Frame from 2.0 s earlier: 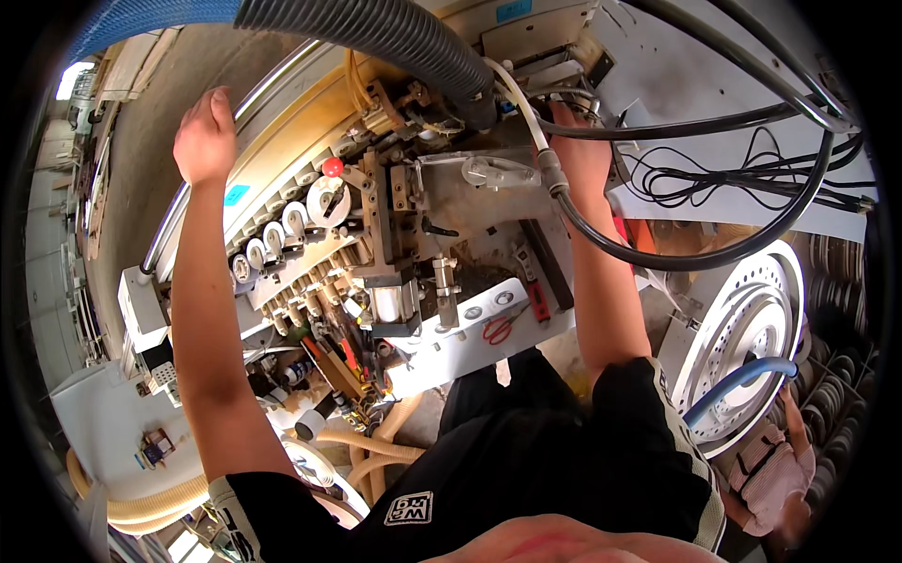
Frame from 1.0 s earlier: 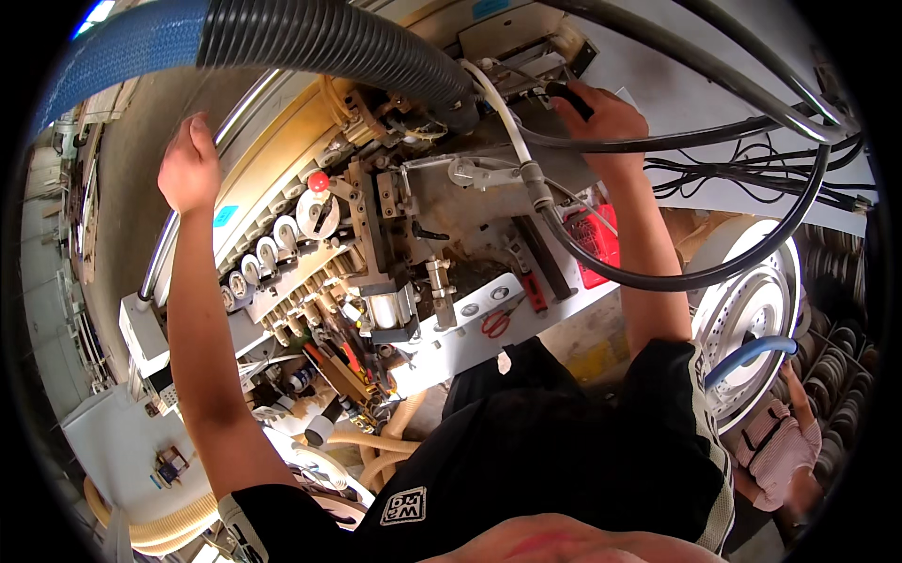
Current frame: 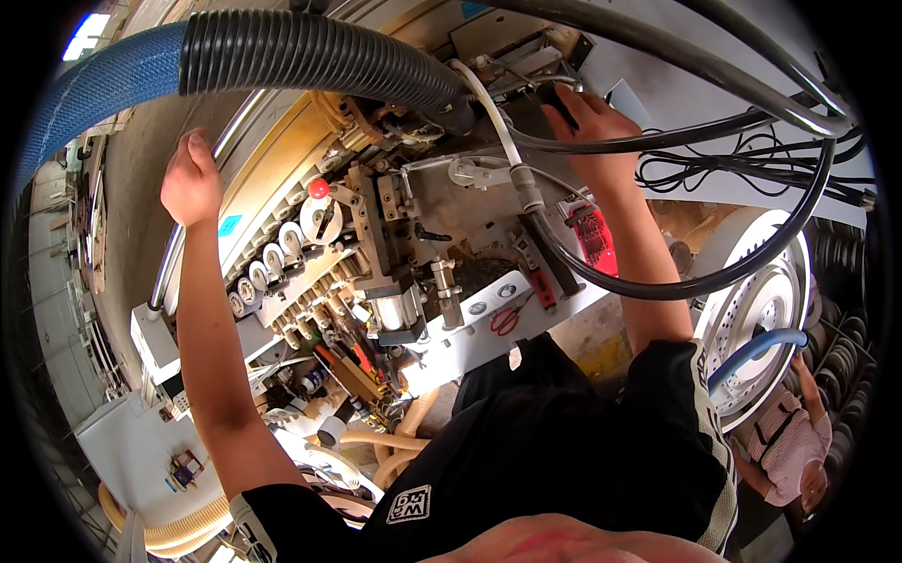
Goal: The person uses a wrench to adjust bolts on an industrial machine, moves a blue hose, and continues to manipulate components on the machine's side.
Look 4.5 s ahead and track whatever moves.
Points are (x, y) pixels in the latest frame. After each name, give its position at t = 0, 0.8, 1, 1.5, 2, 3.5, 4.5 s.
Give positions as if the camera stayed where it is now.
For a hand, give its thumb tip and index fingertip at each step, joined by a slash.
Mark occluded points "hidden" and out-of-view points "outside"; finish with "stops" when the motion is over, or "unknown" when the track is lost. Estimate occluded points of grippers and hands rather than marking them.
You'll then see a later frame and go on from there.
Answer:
black-handled screwdriver: (550, 96) (548, 99) (547, 101) (563, 110) (559, 84) (536, 84) (546, 53)
right hand: (551, 108)/(562, 90) (551, 117)/(557, 93) (551, 117)/(558, 93) (568, 128)/(576, 106) (564, 92)/(577, 84) (528, 95)/(539, 79) (543, 55)/(559, 42)

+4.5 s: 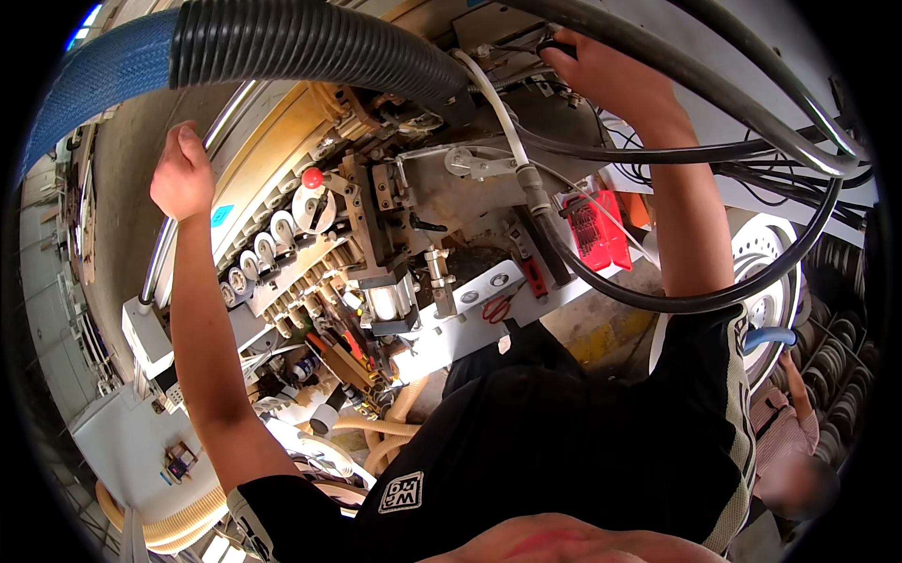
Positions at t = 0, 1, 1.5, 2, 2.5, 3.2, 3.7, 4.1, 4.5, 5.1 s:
black-handled screwdriver: (550, 46) (551, 40) (553, 68) (611, 150) (651, 319) (461, 375) (482, 263) (464, 222) (454, 224) (458, 229)
right hand: (547, 49)/(564, 35) (542, 49)/(555, 36) (559, 70)/(568, 70) (627, 145)/(598, 143) (665, 327)/(640, 314) (471, 396)/(462, 382) (531, 274)/(527, 274) (474, 201)/(482, 189) (467, 198)/(474, 201) (468, 200)/(474, 202)

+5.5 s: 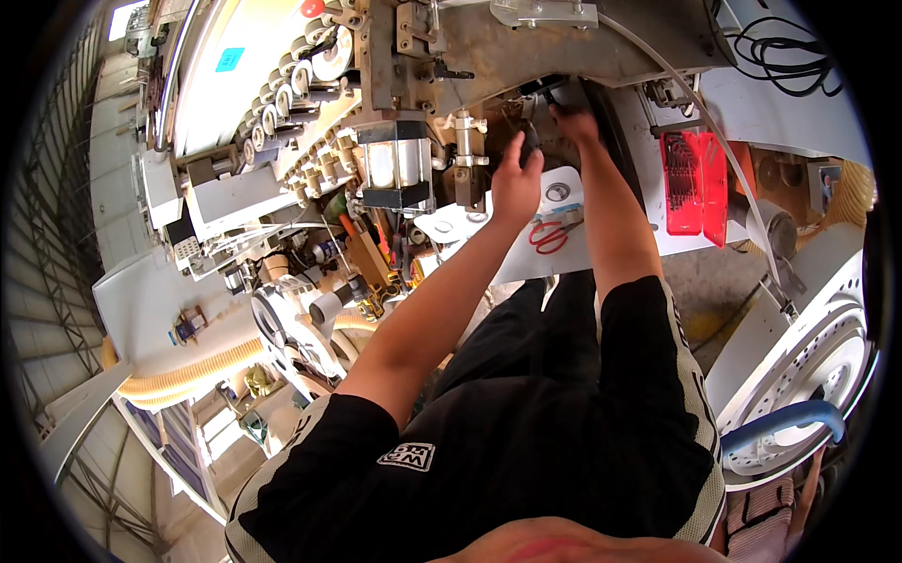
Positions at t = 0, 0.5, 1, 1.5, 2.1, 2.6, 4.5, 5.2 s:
black-handled screwdriver: (530, 129) (512, 126) (524, 193) (399, 257) hidden hidden hidden hidden
long blue hose with metal end fitting: (772, 421) (772, 421) (772, 421) (772, 421) (772, 421) (772, 421) (728, 532) (761, 383)
left hand: (538, 153)/(520, 133) (508, 133)/(510, 140) (525, 241)/(524, 222) (409, 281)/(412, 276) (459, 274)/(458, 261) outside outside outside/(436, 548)
right hand: (547, 105)/(556, 112) (549, 105)/(554, 114) (562, 117)/(567, 117) (633, 281)/(625, 275) (578, 429)/(577, 423) (583, 527)/(616, 531) (759, 515)/(765, 510) (808, 422)/(811, 402)

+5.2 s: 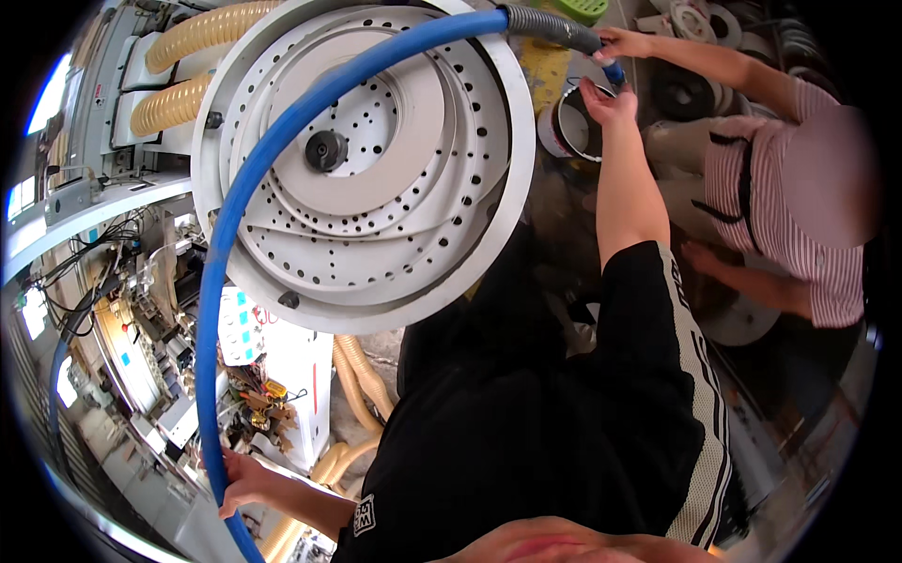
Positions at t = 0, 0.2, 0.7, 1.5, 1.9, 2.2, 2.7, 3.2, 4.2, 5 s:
long blue hose with metal end fitting: (214, 274) (246, 271) (285, 304) (288, 357) (291, 363) (292, 364) (289, 368) (303, 284) (301, 309) (301, 261)
left hand: (220, 513)/(202, 461) (252, 520)/(237, 476) (260, 540)/(246, 501) (266, 556)/(251, 518) (271, 557)/(253, 521) (272, 554)/(255, 520) (272, 555)/(257, 519) (279, 530)/(264, 492) (299, 471)/(296, 455) (344, 269)/(384, 225)
right hand: (629, 85)/(601, 76) (626, 58)/(602, 48) (625, 130)/(609, 131) (593, 154)/(573, 155) (595, 156)/(574, 156) (596, 153)/(575, 158) (590, 169)/(574, 171) (646, 121)/(635, 128) outside unknown

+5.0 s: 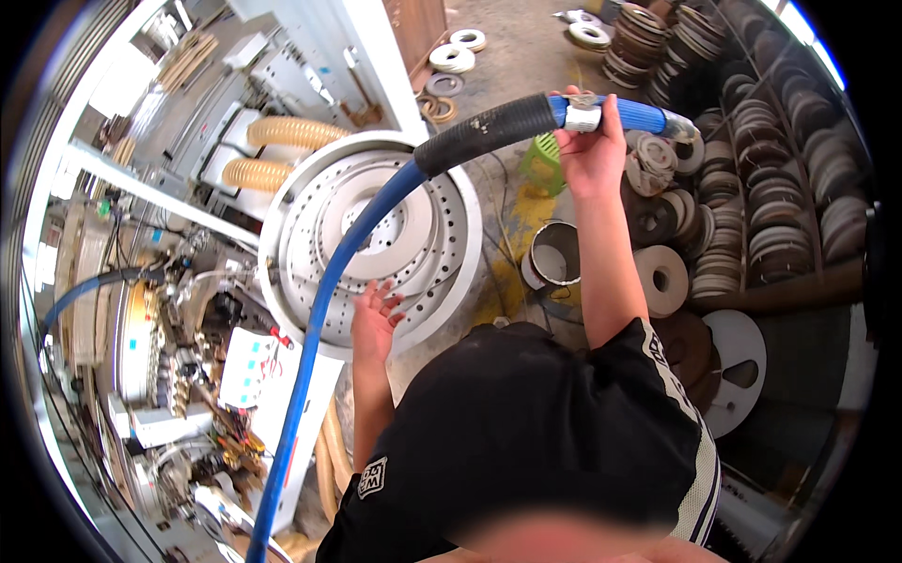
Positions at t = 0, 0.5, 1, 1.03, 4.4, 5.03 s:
long blue hose with metal end fitting: (318, 310) (297, 353) (154, 322) (141, 319) hidden hidden
left hand: (351, 296)/(381, 284) (290, 359)/(293, 341) (154, 331)/(149, 309) (138, 326)/(134, 294) unknown
right hand: (614, 100)/(587, 97) (685, 95)/(651, 73) (624, 6)/outside (619, 8)/outside (52, 186)/(55, 180) (247, 153)/(240, 157)

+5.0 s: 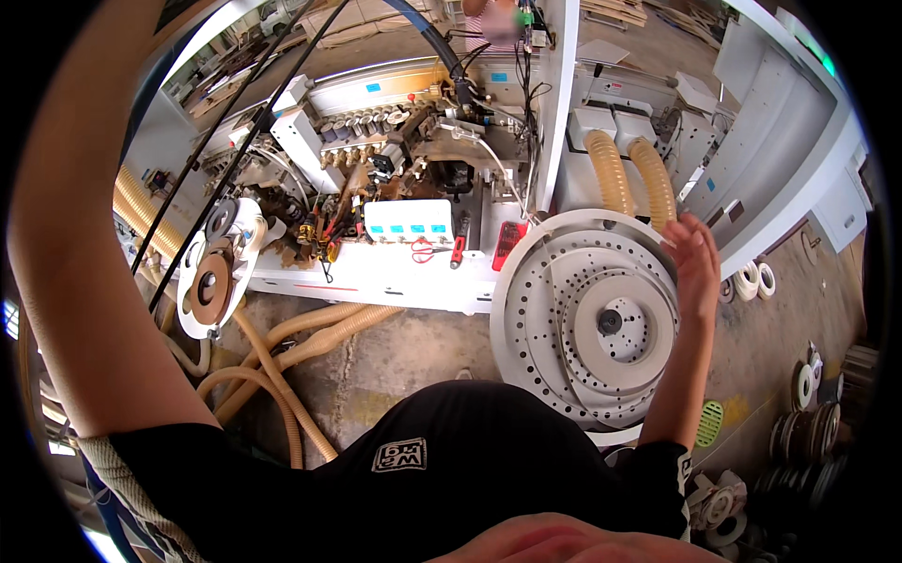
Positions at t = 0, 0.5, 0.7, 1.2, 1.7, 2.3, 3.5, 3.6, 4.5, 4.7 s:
long blue hose with metal end fitting: hidden hidden (115, 119) (172, 237) (134, 273) (109, 184) hidden hidden hidden hidden
right hand: (697, 232)/(683, 214) (677, 310)/(664, 296) (645, 326)/(634, 318) (615, 335)/(603, 327) (492, 307)/(480, 303) (498, 307)/(487, 305) (453, 266)/(450, 271) (446, 256)/(445, 265) (464, 259)/(467, 260) (457, 260)/(462, 261)

